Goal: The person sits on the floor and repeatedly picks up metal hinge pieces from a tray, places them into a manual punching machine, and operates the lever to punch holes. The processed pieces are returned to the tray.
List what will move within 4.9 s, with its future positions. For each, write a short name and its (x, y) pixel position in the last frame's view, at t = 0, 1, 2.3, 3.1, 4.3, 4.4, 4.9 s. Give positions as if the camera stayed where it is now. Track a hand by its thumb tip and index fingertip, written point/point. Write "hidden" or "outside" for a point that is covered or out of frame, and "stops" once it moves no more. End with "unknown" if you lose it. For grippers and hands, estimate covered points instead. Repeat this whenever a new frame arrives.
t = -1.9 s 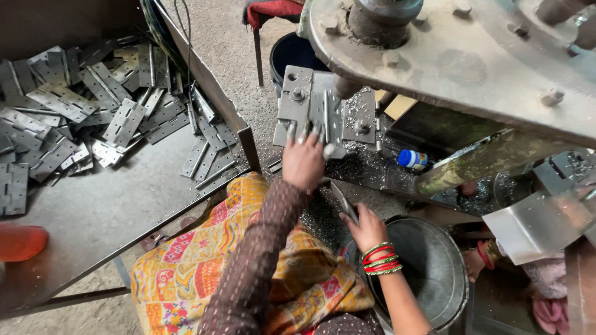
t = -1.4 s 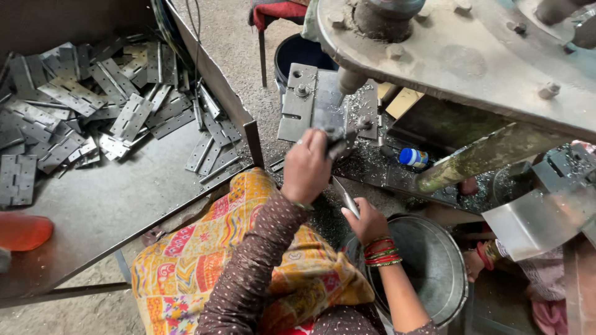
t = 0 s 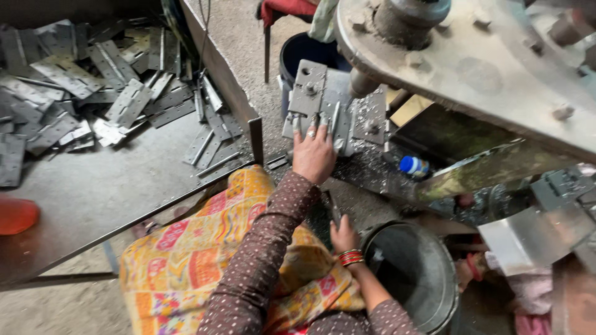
steel butt hinge: (333, 123) (336, 109) (331, 83) stops
steel butt hinge: (223, 124) (223, 124) (223, 124) (215, 123) (198, 142) (193, 141) (312, 119)
metal machine lever handle: (333, 210) (347, 207) (336, 207) (357, 197) (343, 201) stops
left hand: (330, 147)/(326, 136) (327, 144)/(327, 135) (323, 128)/(325, 114) (231, 131)/(221, 113) (195, 152)/(190, 148) (191, 154)/(185, 148) (313, 147)/(314, 119)
right hand: (330, 220)/(340, 217) (341, 226)/(359, 221) (333, 223)/(344, 217) (347, 214)/(356, 213) (337, 214)/(347, 212) (334, 217)/(345, 216) (334, 219)/(349, 218)

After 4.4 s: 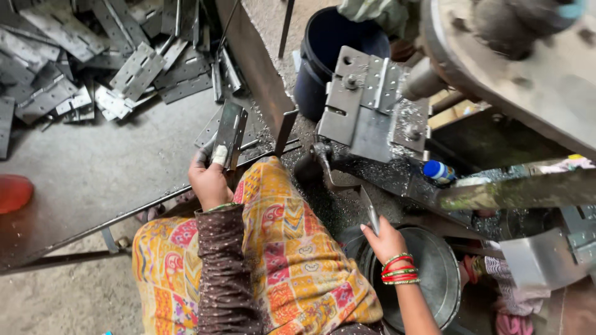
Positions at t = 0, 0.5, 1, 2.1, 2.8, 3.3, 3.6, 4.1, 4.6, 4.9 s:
steel butt hinge: (229, 135) (376, 131) (384, 146) (380, 120) (388, 107) (389, 94) (389, 92) (393, 168) (383, 140) (389, 130)
metal machine lever handle: (371, 211) (368, 211) (372, 215) (358, 219) (355, 217) (364, 217) (352, 218) (374, 211) stops
left hand: (222, 148)/(216, 139) (367, 161)/(376, 130) (376, 180)/(370, 164) (369, 146)/(367, 133) (375, 137)/(372, 128) (374, 124)/(371, 117) (371, 122)/(368, 122) (379, 191)/(383, 173) (400, 151)/(398, 139) (385, 158)/(362, 135)
right hand: (363, 227)/(373, 226) (361, 228)/(375, 228) (364, 232)/(373, 229) (354, 231)/(364, 231) (352, 227)/(363, 228) (359, 233)/(369, 233) (346, 229)/(357, 228) (365, 229)/(379, 226) stops

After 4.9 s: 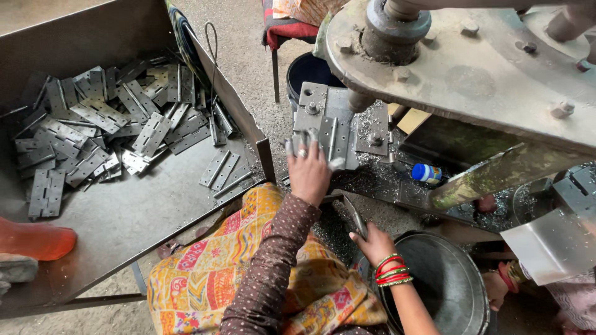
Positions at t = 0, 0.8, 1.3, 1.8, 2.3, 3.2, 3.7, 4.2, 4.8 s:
steel butt hinge: (333, 138) (341, 139) (338, 144) (336, 134) (336, 131) (338, 115) (338, 112) (338, 99) (338, 99)
steel butt hinge: (219, 170) (219, 170) (219, 170) (219, 170) (219, 170) (219, 170) (219, 170) (219, 170) (216, 156)
left hand: (339, 162)/(316, 147) (340, 171)/(332, 159) (335, 169)/(329, 159) (332, 164)/(329, 157) (330, 155)/(328, 145) (334, 145)/(331, 141) (331, 148)/(330, 142) (304, 181)/(308, 171) (220, 170)/(216, 161)
right hand: (352, 235)/(368, 235) (348, 237)/(356, 237) (352, 237)/(362, 237) (353, 235)/(367, 233) (346, 236)/(357, 236) (350, 237)/(365, 238) (348, 238)/(360, 238) (343, 237)/(354, 237) (357, 229)/(368, 230)

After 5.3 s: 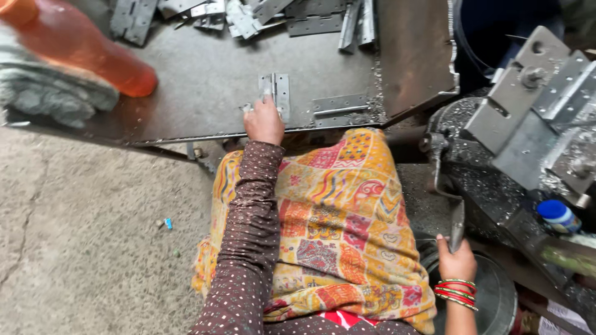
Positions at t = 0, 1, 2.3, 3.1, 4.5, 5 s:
steel butt hinge: (274, 95) (283, 106) (501, 162) (506, 140) (506, 122) (518, 107)
metal machine lever handle: (456, 224) (459, 224) (441, 220) (430, 224) (417, 219) (422, 221)
left hand: (271, 110)/(268, 103) (282, 93)/(274, 88) (482, 202)/(487, 171) (490, 171)/(489, 157) (483, 158)/(481, 144) (495, 143)/(495, 131)
right hand: (439, 236)/(446, 241) (441, 234)/(447, 243) (424, 237)/(439, 244) (415, 234)/(424, 241) (403, 228)/(412, 232) (415, 232)/(422, 237)

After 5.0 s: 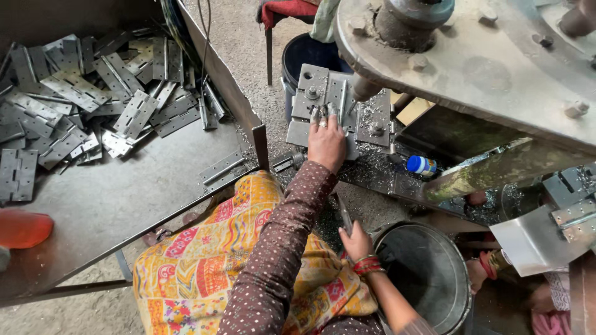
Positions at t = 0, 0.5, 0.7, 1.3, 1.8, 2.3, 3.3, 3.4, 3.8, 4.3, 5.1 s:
steel butt hinge: (341, 102) (345, 95) (345, 91) (342, 135) (349, 135) (325, 126) (340, 131) (339, 133) (339, 119) (343, 107) (346, 93)
metal machine lever handle: (344, 214) (352, 209) (341, 215) (351, 204) (353, 205) (351, 203) (342, 214) (348, 216) (342, 217) (353, 210) (350, 214)
left hand: (336, 131)/(334, 124) (338, 125)/(335, 121) (335, 121)/(333, 117) (336, 173)/(334, 165) (348, 149)/(347, 143) (334, 151)/(311, 130) (334, 157)/(330, 151) (332, 156)/(329, 148) (332, 146)/(329, 134) (339, 137)/(336, 132) (338, 125)/(334, 121)
right hand: (342, 225)/(352, 227) (348, 228)/(361, 227) (337, 228)/(348, 230) (359, 213)/(369, 208) (360, 216)/(368, 211) (358, 216)/(367, 211) (340, 227)/(352, 224) (345, 230)/(358, 224) (340, 227)/(351, 227) (349, 227)/(362, 228) (347, 229)/(357, 230)

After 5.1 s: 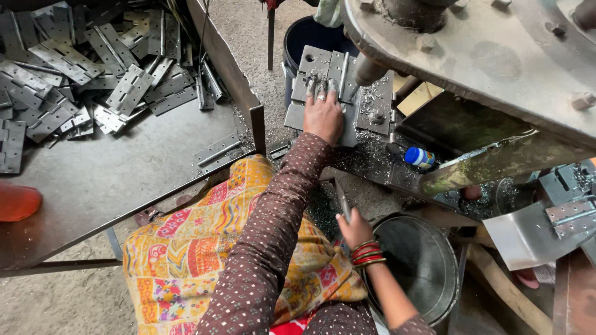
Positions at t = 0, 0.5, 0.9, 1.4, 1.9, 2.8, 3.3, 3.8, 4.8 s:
steel butt hinge: (343, 76) (342, 64) stops
steel butt hinge: (219, 154) (219, 154) (213, 146) (192, 138) (189, 139) (199, 143) (188, 138) (161, 162) (339, 119)
metal machine lever handle: (343, 201) (348, 191) (350, 189) (367, 185) (362, 182) (364, 185) (360, 181) (350, 189) (347, 194)
left hand: (334, 110)/(330, 105) (294, 134)/(297, 115) (207, 149)/(206, 142) (195, 145)/(188, 133) (198, 138)/(188, 122) (186, 129)/(183, 114) (187, 129)/(182, 129) (160, 162)/(164, 158) (317, 153)/(306, 137)
right hand: (339, 216)/(350, 218) (342, 210)/(355, 213) (341, 205)/(350, 208) (359, 202)/(367, 205) (355, 199)/(363, 203) (355, 200)/(362, 204) (352, 197)/(359, 200) (344, 204)/(355, 204) (341, 209)/(350, 210)

